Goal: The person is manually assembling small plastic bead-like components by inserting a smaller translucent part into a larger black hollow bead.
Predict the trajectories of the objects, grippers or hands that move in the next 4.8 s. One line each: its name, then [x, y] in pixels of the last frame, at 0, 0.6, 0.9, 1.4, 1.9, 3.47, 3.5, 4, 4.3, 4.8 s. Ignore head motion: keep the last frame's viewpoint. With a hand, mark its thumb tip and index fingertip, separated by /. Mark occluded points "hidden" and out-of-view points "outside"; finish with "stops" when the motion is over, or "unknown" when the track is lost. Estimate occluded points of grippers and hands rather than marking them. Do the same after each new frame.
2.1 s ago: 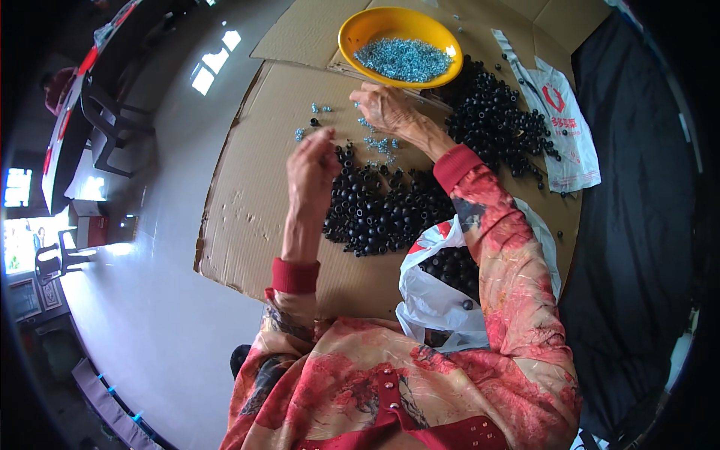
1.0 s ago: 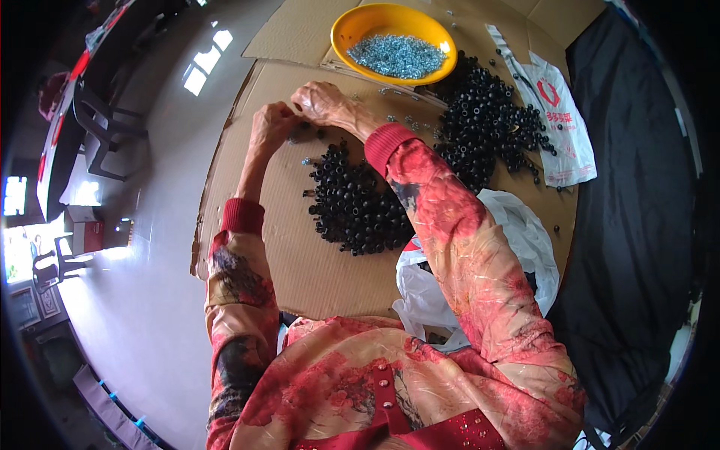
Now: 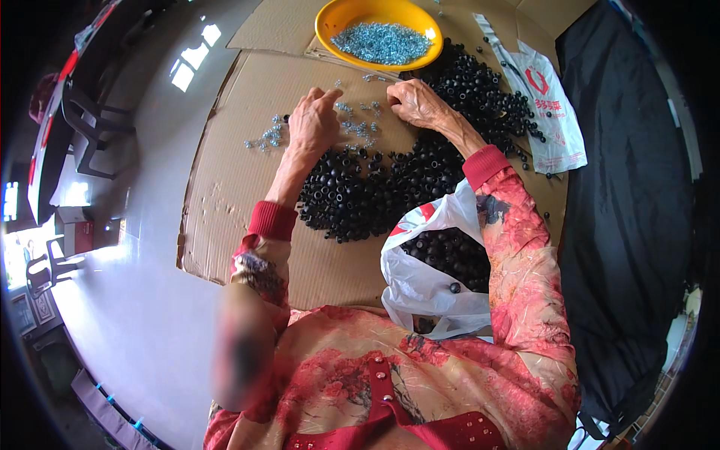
left hand: [334, 108]/[336, 94] [323, 108]/[324, 106] [266, 139]/[263, 135] [280, 149]/[275, 136] [344, 138]/[345, 127] [260, 171]/[258, 157] [261, 171]/[259, 157] [342, 124]/[339, 114] [341, 111]/[345, 107] [329, 124]/[328, 117]
right hand: [396, 102]/[394, 102] [375, 99]/[375, 96] [296, 116]/[296, 112] [375, 104]/[373, 101] [393, 122]/[392, 117] [359, 110]/[356, 107] [358, 115]/[356, 112] [370, 113]/[371, 110] [382, 104]/[382, 101] [393, 112]/[392, 110]

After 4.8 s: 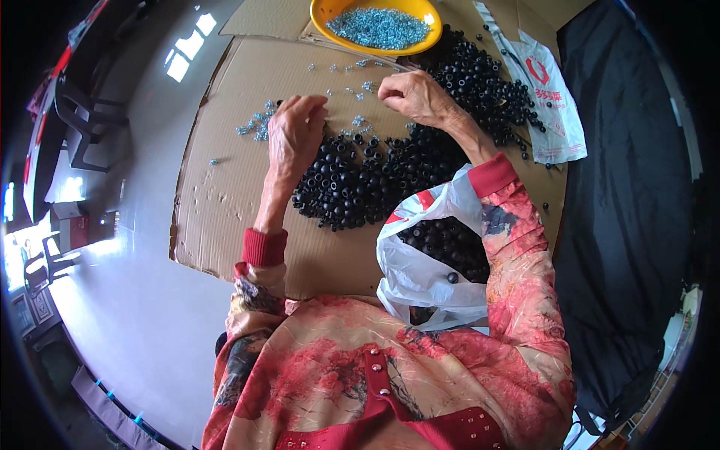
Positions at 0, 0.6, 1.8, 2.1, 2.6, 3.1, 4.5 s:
left hand: [322, 109]/[322, 103] [329, 147]/[327, 140] [348, 167]/[348, 158] [354, 170]/[355, 160] [360, 174]/[360, 163] [382, 177]/[381, 170] [242, 170]/[241, 161]
right hand: [388, 98]/[387, 95] [379, 96]/[378, 94] [413, 93]/[408, 90] [408, 93]/[402, 89] [414, 94]/[410, 94] [398, 102]/[393, 99] [331, 87]/[322, 86]

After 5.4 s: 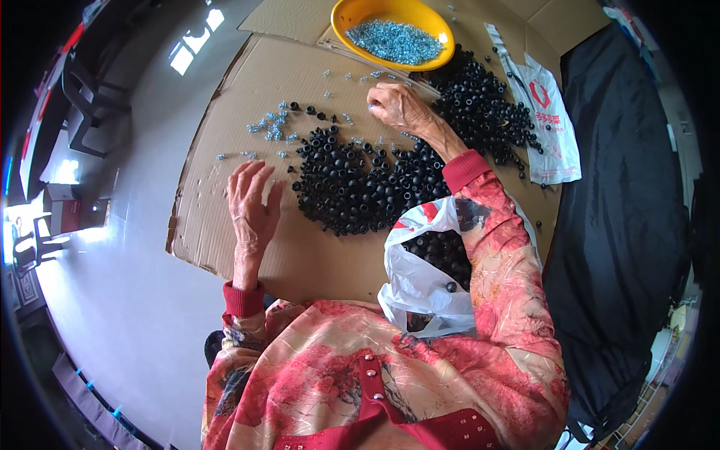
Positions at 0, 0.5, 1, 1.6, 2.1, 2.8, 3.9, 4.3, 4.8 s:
left hand: [276, 182]/[268, 168] [235, 162]/[215, 147] [237, 156]/[224, 143] [222, 139]/[221, 127] [238, 141]/[229, 127] [226, 157]/[218, 142] [239, 212]/[227, 200] [244, 171]/[237, 158] [246, 151]/[246, 142]
right hand: [375, 106]/[375, 102] [297, 117]/[299, 115] [374, 83]/[374, 85] [276, 139]/[272, 137] [411, 100]/[409, 96] [417, 128]/[418, 122] [291, 158]/[292, 157] [280, 161]/[281, 161] [358, 110]/[361, 112]

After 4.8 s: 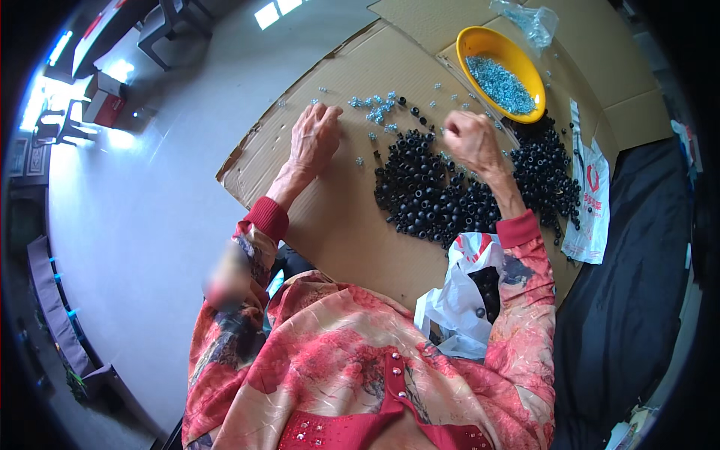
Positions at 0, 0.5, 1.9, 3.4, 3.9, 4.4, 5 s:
left hand: [336, 120]/[339, 112] [360, 116]/[366, 105] [319, 87]/[320, 79] [345, 165]/[354, 154] [349, 111]/[353, 96] [327, 112]/[331, 104] [345, 133]/[347, 130]
right hand: [452, 130]/[453, 133] [475, 139]/[482, 136] [487, 166]/[490, 163] [456, 176]/[459, 171] [386, 109]/[380, 99] [378, 102]/[374, 97] [355, 105]/[356, 103]

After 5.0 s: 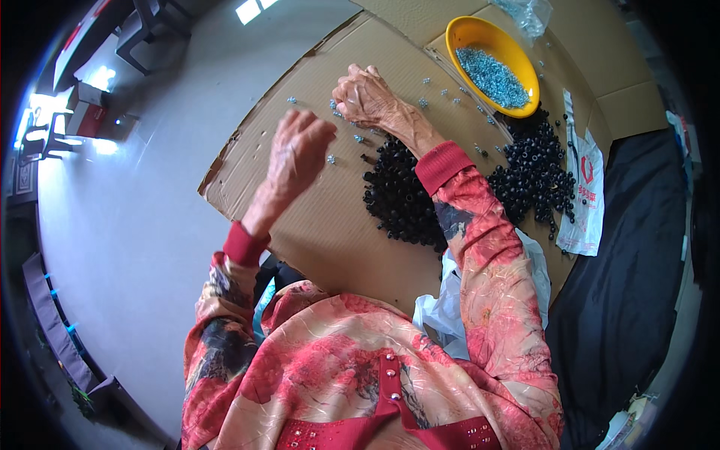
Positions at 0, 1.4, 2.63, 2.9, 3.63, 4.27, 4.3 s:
left hand: [330, 136]/[332, 132] [326, 131]/[331, 127] [324, 144]/[335, 127] [332, 141]/[346, 119] [334, 142]/[348, 124] [328, 147]/[330, 135] [330, 146]/[332, 135]
right hand: [341, 103]/[341, 100] [380, 100]/[366, 99] [351, 106]/[357, 103] [356, 96]/[358, 98] [429, 120]/[434, 123] [382, 117]/[385, 119] [388, 113]/[390, 116]

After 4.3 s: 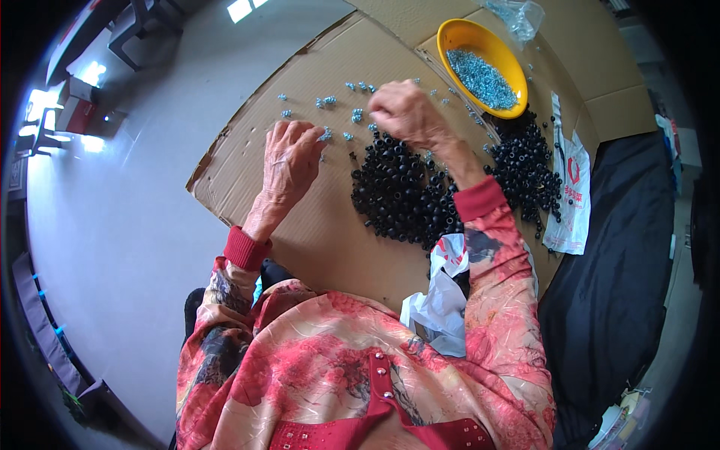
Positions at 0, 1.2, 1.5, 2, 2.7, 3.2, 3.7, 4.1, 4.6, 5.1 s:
black hollow bead: hidden hidden hidden hidden hidden hidden hidden [448, 175] [445, 173] [426, 178]
left hand: [319, 144]/[322, 132] [318, 139]/[321, 129] [391, 188]/[398, 174] [412, 214]/[422, 195] [401, 223]/[410, 208] [404, 239]/[413, 231] [425, 204]/[428, 195] [434, 173]/[444, 176] [435, 170]/[443, 172] [416, 171]/[427, 175]
right hand: [378, 112]/[379, 115] [414, 96]/[411, 94] [473, 183]/[474, 178] [468, 210]/[467, 196] [453, 181]/[455, 177] [449, 172]/[450, 169] [440, 172]/[440, 165] [450, 183]/[447, 170] [449, 180]/[459, 174] [435, 188]/[445, 186]

